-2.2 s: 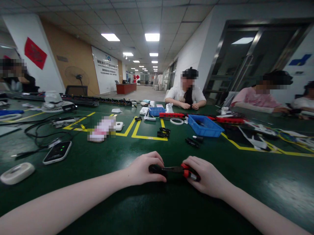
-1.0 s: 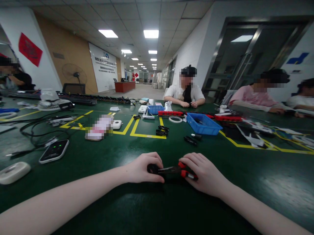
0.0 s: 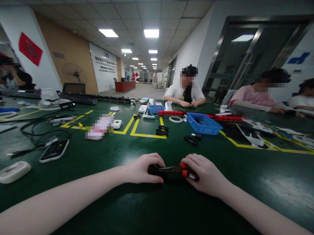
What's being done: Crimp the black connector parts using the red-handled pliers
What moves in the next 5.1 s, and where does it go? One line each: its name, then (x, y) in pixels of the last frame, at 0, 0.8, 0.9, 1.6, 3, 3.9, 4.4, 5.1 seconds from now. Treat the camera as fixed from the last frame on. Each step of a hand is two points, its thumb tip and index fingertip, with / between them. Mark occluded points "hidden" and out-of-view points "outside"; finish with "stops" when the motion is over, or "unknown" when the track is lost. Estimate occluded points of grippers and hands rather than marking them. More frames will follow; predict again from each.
black plastic connector part: (156, 171) (157, 170) (157, 170) (158, 171) (166, 170) (161, 172) (163, 173) (162, 177)
left hand: (163, 184)/(165, 172) (164, 180)/(164, 169) (163, 181)/(165, 169) (165, 182)/(170, 167) (160, 172)/(172, 164) (164, 185)/(171, 161) (170, 183)/(173, 161) (166, 188)/(173, 170)

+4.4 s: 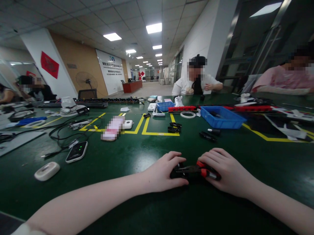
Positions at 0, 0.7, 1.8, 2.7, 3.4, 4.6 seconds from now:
red-handled long-nose pliers: (200, 170) (201, 173) (202, 167) (202, 169) (201, 171) (205, 163)
left hand: (188, 185)/(189, 160) (185, 189)/(190, 170) (182, 181)/(185, 170) (181, 180)/(180, 171) (183, 181)/(181, 169) unknown
right hand: (206, 170)/(198, 163) (206, 172)/(198, 165) (205, 171)/(201, 159) (202, 175)/(202, 163) (203, 175)/(202, 162) (206, 170)/(205, 157)

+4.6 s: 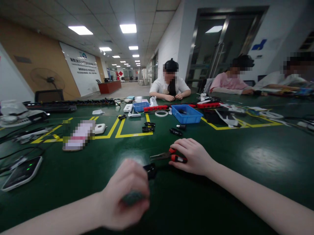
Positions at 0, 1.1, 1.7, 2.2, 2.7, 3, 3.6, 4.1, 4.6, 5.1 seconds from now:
red-handled long-nose pliers: (170, 155) (169, 160) (169, 159) (169, 157) (170, 158) (168, 158) (168, 157) (168, 159) (167, 162) (167, 166)
black plastic connector part: (149, 172) (149, 172) (149, 172) (148, 171) (148, 170) (147, 164) (148, 162) (147, 166) (149, 165) (147, 170)
right hand: (171, 162)/(171, 150) (169, 168)/(169, 154) (169, 166)/(169, 152) (169, 164)/(169, 150) (170, 165)/(169, 151) (168, 166)/(168, 152) (169, 164)/(168, 151) (168, 166)/(166, 152) (168, 169)/(166, 153) (167, 173)/(166, 159)

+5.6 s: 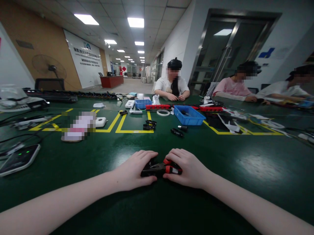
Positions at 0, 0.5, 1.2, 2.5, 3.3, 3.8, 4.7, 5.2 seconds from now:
red-handled long-nose pliers: (165, 168) (166, 166) (166, 166) (168, 159) (171, 162) (168, 163) (165, 159) (164, 157)
black plastic connector part: (149, 168) (148, 169) (148, 170) (145, 163) (146, 166) (144, 167) (138, 162) (139, 160)
left hand: (154, 179)/(159, 156) (154, 179)/(159, 160) (155, 180)/(159, 164) (152, 169)/(155, 160) (154, 174)/(156, 161) (153, 178)/(145, 167) (142, 170)/(145, 161) (145, 167)/(140, 159)
right hand: (164, 176)/(166, 163) (165, 174)/(166, 161) (165, 174)/(165, 159) (175, 166)/(174, 150) (179, 169)/(176, 152) (175, 169)/(174, 152) (173, 168)/(173, 153) (172, 165)/(172, 151)

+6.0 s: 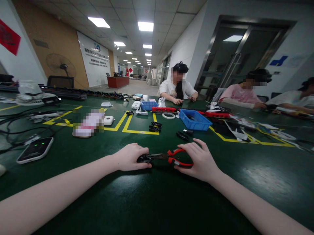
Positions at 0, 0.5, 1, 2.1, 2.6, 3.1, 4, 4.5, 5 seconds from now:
left hand: (151, 166)/(144, 159) (151, 166)/(145, 159) (151, 168)/(147, 158) (151, 168)/(148, 158) (151, 168)/(149, 158) (151, 169)/(150, 158) (152, 167)/(150, 158) (152, 166)/(150, 158) (151, 168)/(151, 156)

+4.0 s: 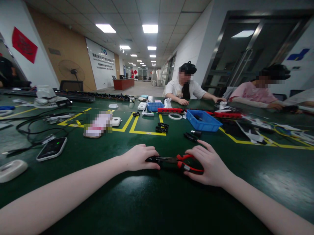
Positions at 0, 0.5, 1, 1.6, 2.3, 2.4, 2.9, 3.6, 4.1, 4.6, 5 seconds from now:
left hand: (160, 169)/(158, 159) (160, 168)/(157, 160) (160, 170)/(159, 157) (160, 167)/(158, 157) (159, 164)/(165, 155) (159, 164)/(166, 154) (155, 163)/(165, 153) (159, 172)/(164, 159) (159, 168)/(165, 159) (159, 169)/(164, 160) (159, 170)/(163, 161)

